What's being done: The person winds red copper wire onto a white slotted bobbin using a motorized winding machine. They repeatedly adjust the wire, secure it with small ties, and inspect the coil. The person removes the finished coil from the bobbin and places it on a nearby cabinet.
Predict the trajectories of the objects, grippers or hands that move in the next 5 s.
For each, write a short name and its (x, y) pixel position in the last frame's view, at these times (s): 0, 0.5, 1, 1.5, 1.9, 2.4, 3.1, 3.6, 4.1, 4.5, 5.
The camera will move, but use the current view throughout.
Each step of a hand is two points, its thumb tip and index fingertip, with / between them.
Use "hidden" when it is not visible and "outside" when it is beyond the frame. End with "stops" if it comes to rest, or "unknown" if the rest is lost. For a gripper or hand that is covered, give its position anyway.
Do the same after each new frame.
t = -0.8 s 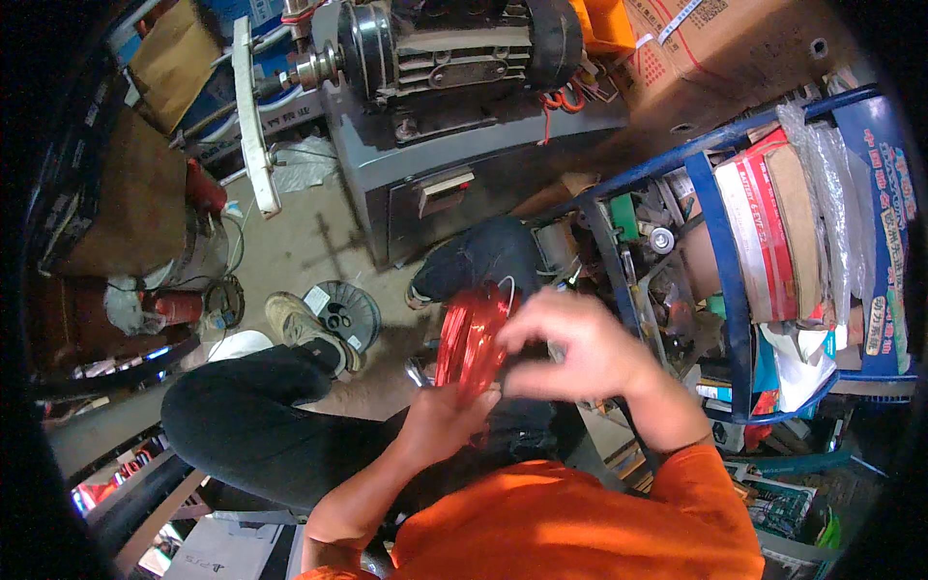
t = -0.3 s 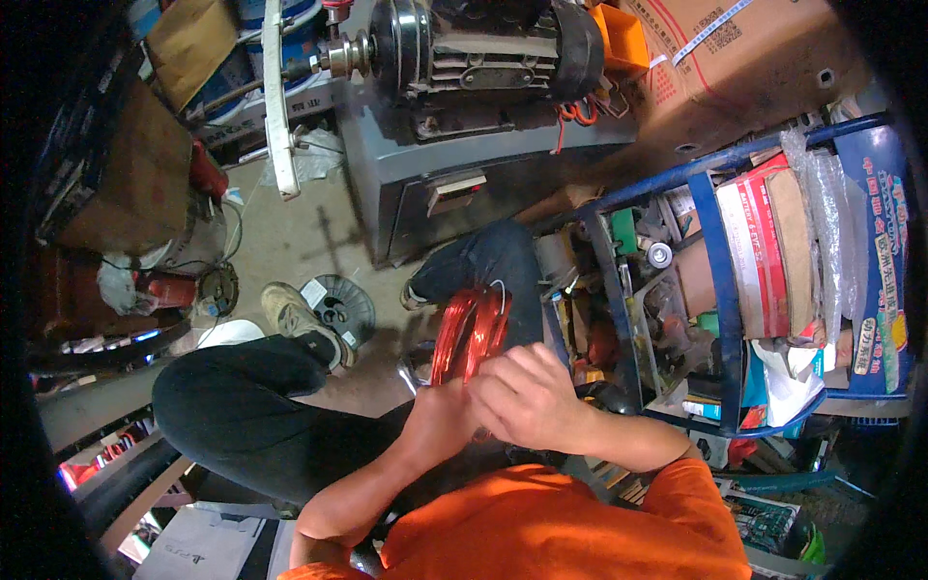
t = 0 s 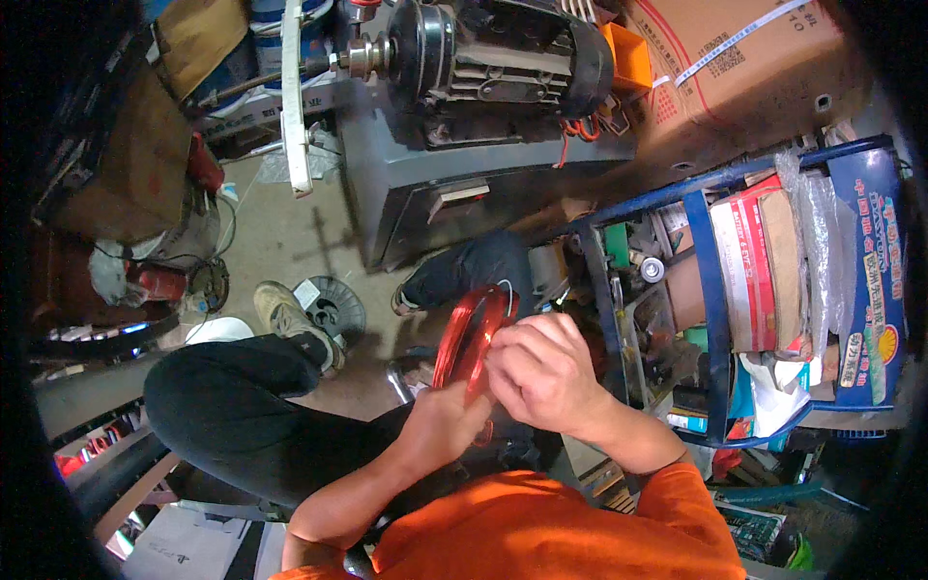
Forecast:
red copper wire coil: (473, 345) (486, 355) (489, 355) (496, 346) (509, 337) (484, 348) (336, 571) (165, 539) hidden hidden hidden
left hand: (489, 403)/(479, 408) (503, 412)/(492, 408) (501, 413)/(494, 404) (506, 404)/(492, 387) (505, 422)/(501, 396) (511, 403)/(510, 390) outside (139, 539)/(143, 537) (98, 471)/(101, 469) (101, 458)/(105, 461) (109, 458)/(113, 468)
right hand: (502, 364)/(503, 358) (527, 318)/(529, 313) (531, 294)/(531, 282) (535, 331)/(508, 322) (555, 328)/(531, 322) (498, 365)/(470, 364) (468, 572)/(351, 516) (378, 332)/(370, 347) (452, 321)/(445, 324) (437, 337)/(430, 339) (426, 343)/(420, 344)

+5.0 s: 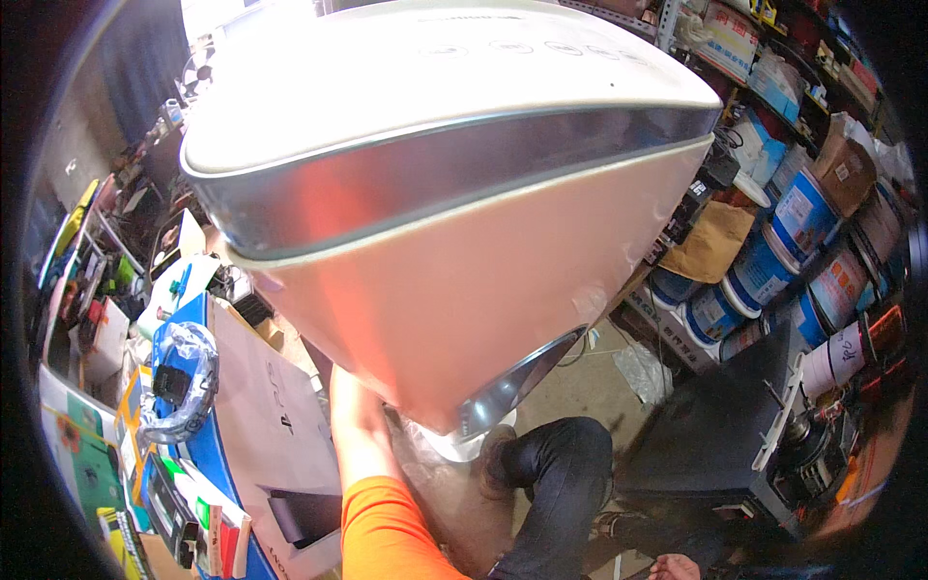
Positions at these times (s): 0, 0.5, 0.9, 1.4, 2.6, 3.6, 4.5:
left hand: (338, 298)/(325, 300) (348, 342)/(344, 337) (360, 303)/(354, 289) (371, 304)/(349, 286) (527, 495)/(526, 469) (557, 549)/(540, 511) (537, 564)/(517, 538)
right hand: (670, 561)/(664, 560) (671, 555)/(662, 551) (663, 552)/(654, 549) (667, 553)/(658, 551) (676, 569)/(670, 568) (578, 550)/(573, 557) (560, 498)/(568, 501)

